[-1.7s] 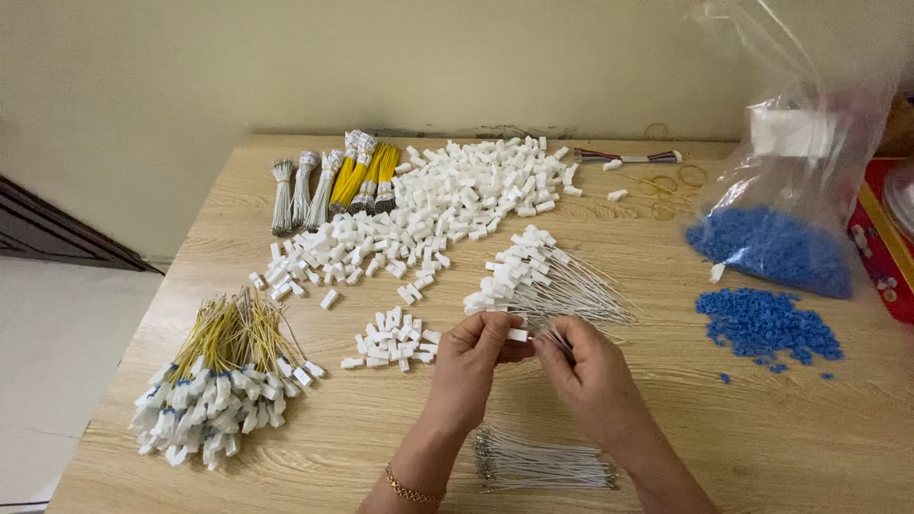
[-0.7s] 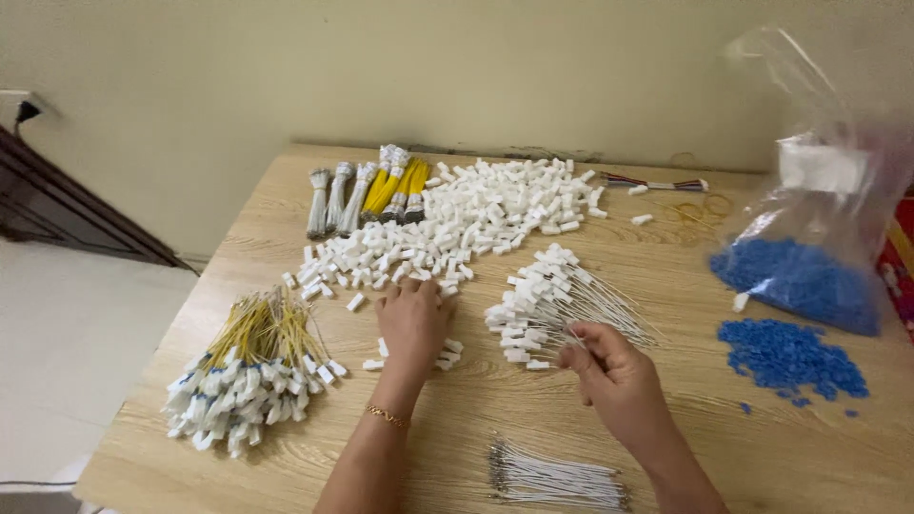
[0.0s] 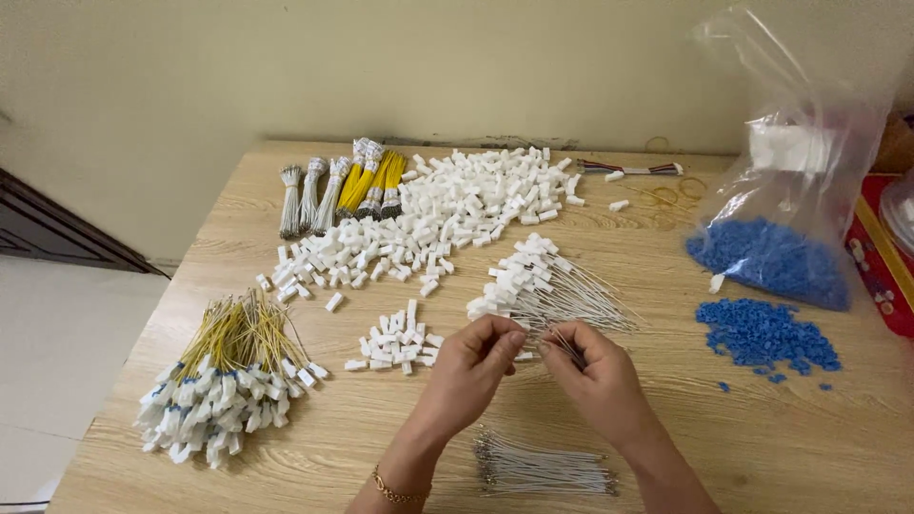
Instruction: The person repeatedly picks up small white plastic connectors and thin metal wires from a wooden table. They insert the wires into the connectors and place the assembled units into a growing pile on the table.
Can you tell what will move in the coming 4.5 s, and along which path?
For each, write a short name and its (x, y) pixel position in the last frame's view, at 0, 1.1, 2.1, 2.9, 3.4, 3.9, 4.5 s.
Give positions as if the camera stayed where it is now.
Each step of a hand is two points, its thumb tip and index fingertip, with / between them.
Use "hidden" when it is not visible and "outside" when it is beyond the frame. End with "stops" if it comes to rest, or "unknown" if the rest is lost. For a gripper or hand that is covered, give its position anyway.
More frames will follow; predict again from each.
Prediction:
left hand: (520, 338)/(526, 340) (500, 321)/(520, 336) (512, 326)/(521, 342) (443, 288)/(439, 280) (523, 346)/(529, 333) stops
right hand: (546, 351)/(544, 344) (549, 356)/(554, 346) (536, 357)/(543, 356) (556, 344)/(552, 323) (552, 352)/(551, 346) stops

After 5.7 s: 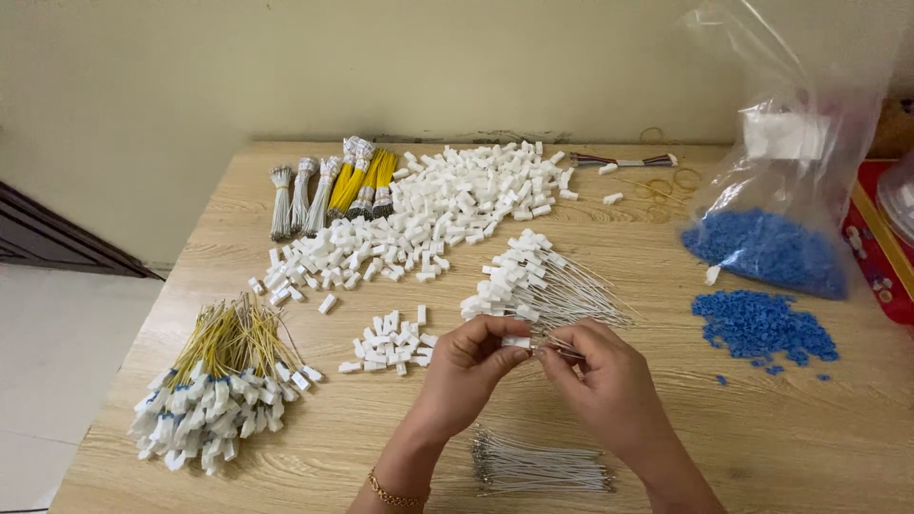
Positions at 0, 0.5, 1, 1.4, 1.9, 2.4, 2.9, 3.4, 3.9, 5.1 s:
white plastic connector: (516, 343) (515, 340) (516, 342) (515, 344) (524, 345) (525, 318) stops
white plastic connector: hidden hidden hidden hidden hidden hidden (455, 301) (512, 334) (508, 339) (512, 342)
small bunch of thin wires: (564, 351) (571, 350) (564, 352) (564, 350) (561, 348) (553, 333) (571, 333) (571, 342) (564, 345) (555, 348)
left hand: (524, 351)/(528, 333) (522, 349)/(524, 328) (523, 351)/(527, 331) (523, 354)/(526, 336) (534, 355)/(534, 339) (453, 313)/(436, 290) (452, 305)/(452, 292) (497, 326)/(518, 326) (488, 325)/(512, 329) (496, 323)/(511, 333)
right hand: (544, 357)/(549, 346) (554, 359)/(558, 341) (545, 360)/(548, 349) (547, 358)/(553, 349) (544, 356)/(548, 355) (552, 331)/(545, 324) (553, 342)/(549, 338) (550, 347)/(546, 344) (544, 355)/(546, 348) (531, 353)/(538, 351)

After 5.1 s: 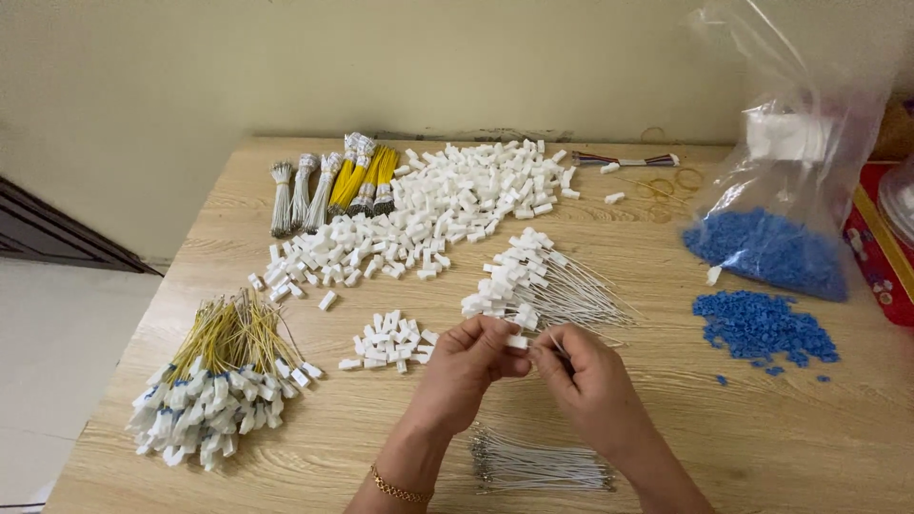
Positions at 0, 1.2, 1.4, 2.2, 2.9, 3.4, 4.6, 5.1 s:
white plastic connector: hidden hidden (476, 322) (517, 335) (512, 333) (518, 334) hidden hidden
small bunch of thin wires: (558, 347) (561, 333) (562, 329) (555, 342) (561, 340) (556, 349) (563, 315) (547, 338)
left hand: (499, 322)/(515, 332) (445, 331)/(434, 325) (481, 327)/(480, 325) (514, 332)/(523, 328) (496, 317)/(512, 316) (498, 318)/(510, 335) (360, 356)/(356, 346) (464, 347)/(470, 344)
right hand: (534, 352)/(541, 350) (547, 339)/(546, 337) (550, 335)/(545, 335) (543, 346)/(546, 337) (550, 347)/(547, 335) (540, 354)/(541, 341) (566, 327)/(560, 304) (543, 349)/(539, 335)

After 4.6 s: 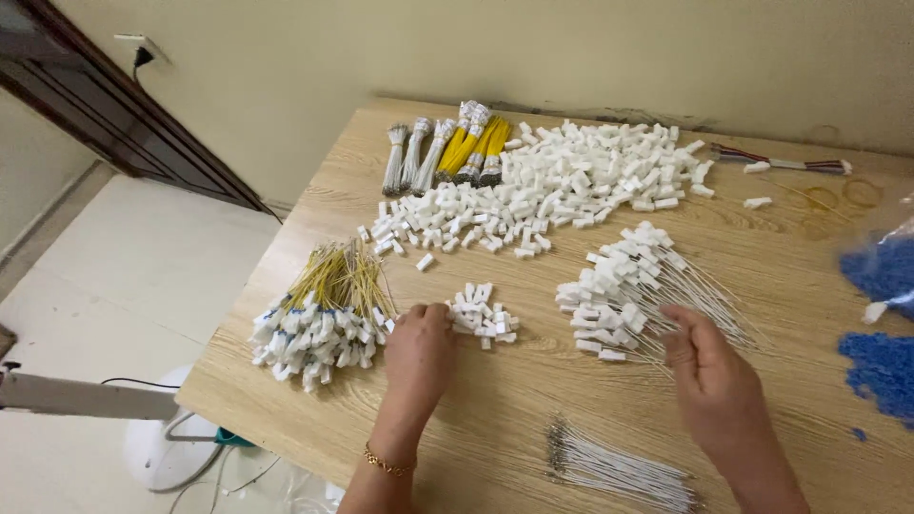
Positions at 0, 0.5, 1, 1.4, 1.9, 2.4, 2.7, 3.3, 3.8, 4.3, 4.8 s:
white plastic connector: hidden hidden (611, 344) (616, 349) (618, 348) (618, 346) (607, 356) (583, 375) stops
white plastic connector: hidden hidden hidden hidden hidden hidden hidden hidden (567, 328) (609, 351) (619, 348)
small bunch of thin wires: (667, 326) (648, 346) (649, 358) (646, 359) (647, 358) (650, 352) (650, 361) (651, 378) hidden hidden hidden
thick bunch of thin wires: hidden hidden hidden hidden hidden hidden hidden (579, 431) (649, 375) (663, 369) (673, 369)
left hand: (446, 325)/(444, 314) (559, 338)/(564, 336) (611, 354)/(614, 325) (614, 358)/(617, 334) (621, 358)/(621, 333) (625, 353)/(623, 326) (545, 323)/(545, 292) (522, 325)/(517, 317) (567, 328)/(583, 320) (614, 357)/(619, 355) (620, 356)/(633, 344)
right hand: (673, 340)/(668, 314) (645, 357)/(642, 342) (656, 368)/(657, 359) (652, 372)/(656, 364) (648, 370)/(645, 350) (649, 360)/(649, 349) (625, 353)/(630, 333) (586, 436)/(601, 430) (636, 390)/(630, 372) (650, 381)/(644, 375) (648, 379)/(647, 365)

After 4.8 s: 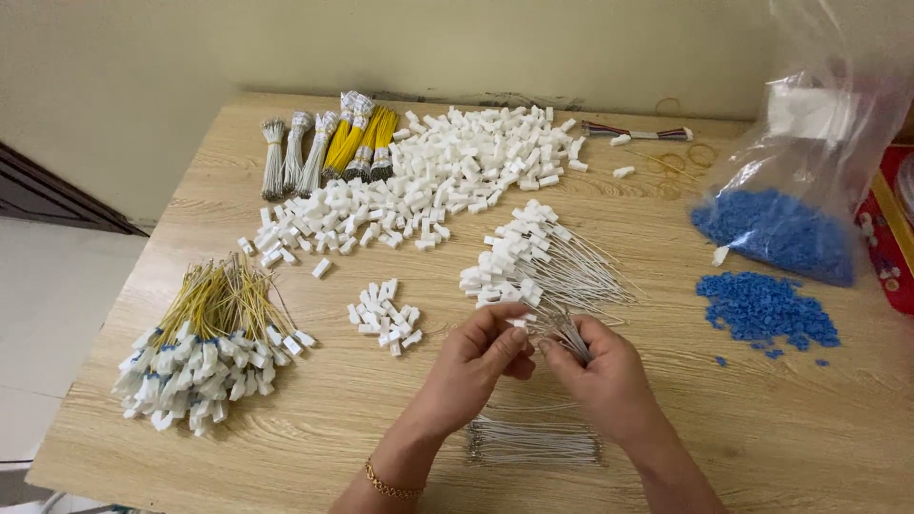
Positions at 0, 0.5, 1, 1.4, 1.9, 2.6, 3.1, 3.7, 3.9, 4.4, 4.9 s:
thick bunch of thin wires: (568, 334) (569, 336) (565, 337) (560, 336) (557, 336) (555, 334) (558, 332) (546, 316) (562, 308) (585, 311) (571, 332)
left hand: (518, 331)/(530, 317) (509, 327)/(531, 322) (509, 324)/(530, 325) (512, 324)/(528, 324) (504, 317)/(525, 319) (503, 318)/(525, 322) (505, 317)/(527, 323) (511, 317)/(522, 320) (468, 309)/(472, 310) (419, 337)/(409, 325) (496, 311)/(502, 296)
right hand: (548, 348)/(546, 335) (555, 345)/(550, 326) (552, 349)/(553, 334) (548, 351)/(550, 331) (544, 347)/(555, 342) (547, 351)/(551, 340) (546, 345)/(549, 334) (547, 333)/(545, 330) (559, 316)/(562, 316) (566, 322)/(561, 315) (551, 337)/(548, 325)

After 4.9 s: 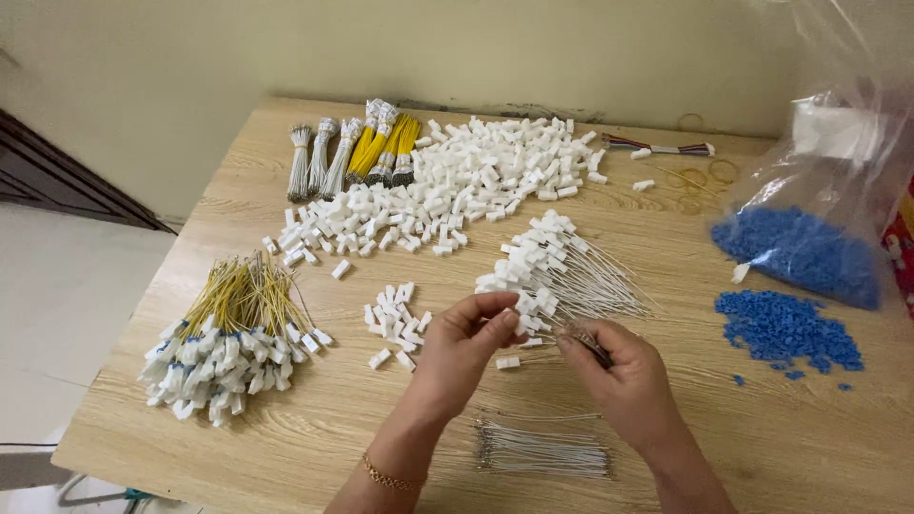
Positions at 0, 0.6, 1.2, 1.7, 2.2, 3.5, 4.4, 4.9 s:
white plastic connector: (511, 314) (529, 327) (536, 332) (544, 333) (522, 331) hidden hidden hidden
thick bunch of thin wires: (586, 341) (577, 344) (572, 345) (571, 342) (556, 332) (578, 341) stops
left hand: (511, 318)/(518, 304) (517, 320)/(523, 311) (524, 329)/(527, 321) (532, 328)/(533, 323) (509, 336)/(511, 332) (529, 336)/(545, 326) (537, 348)/(548, 337) (536, 344)/(549, 334)
right hand: (565, 346)/(562, 333) (565, 355)/(567, 342) (560, 357)/(563, 342) (557, 349)/(566, 342) (552, 342)/(553, 335) (562, 354)/(560, 350) (567, 362)/(571, 352) (562, 357)/(568, 347)

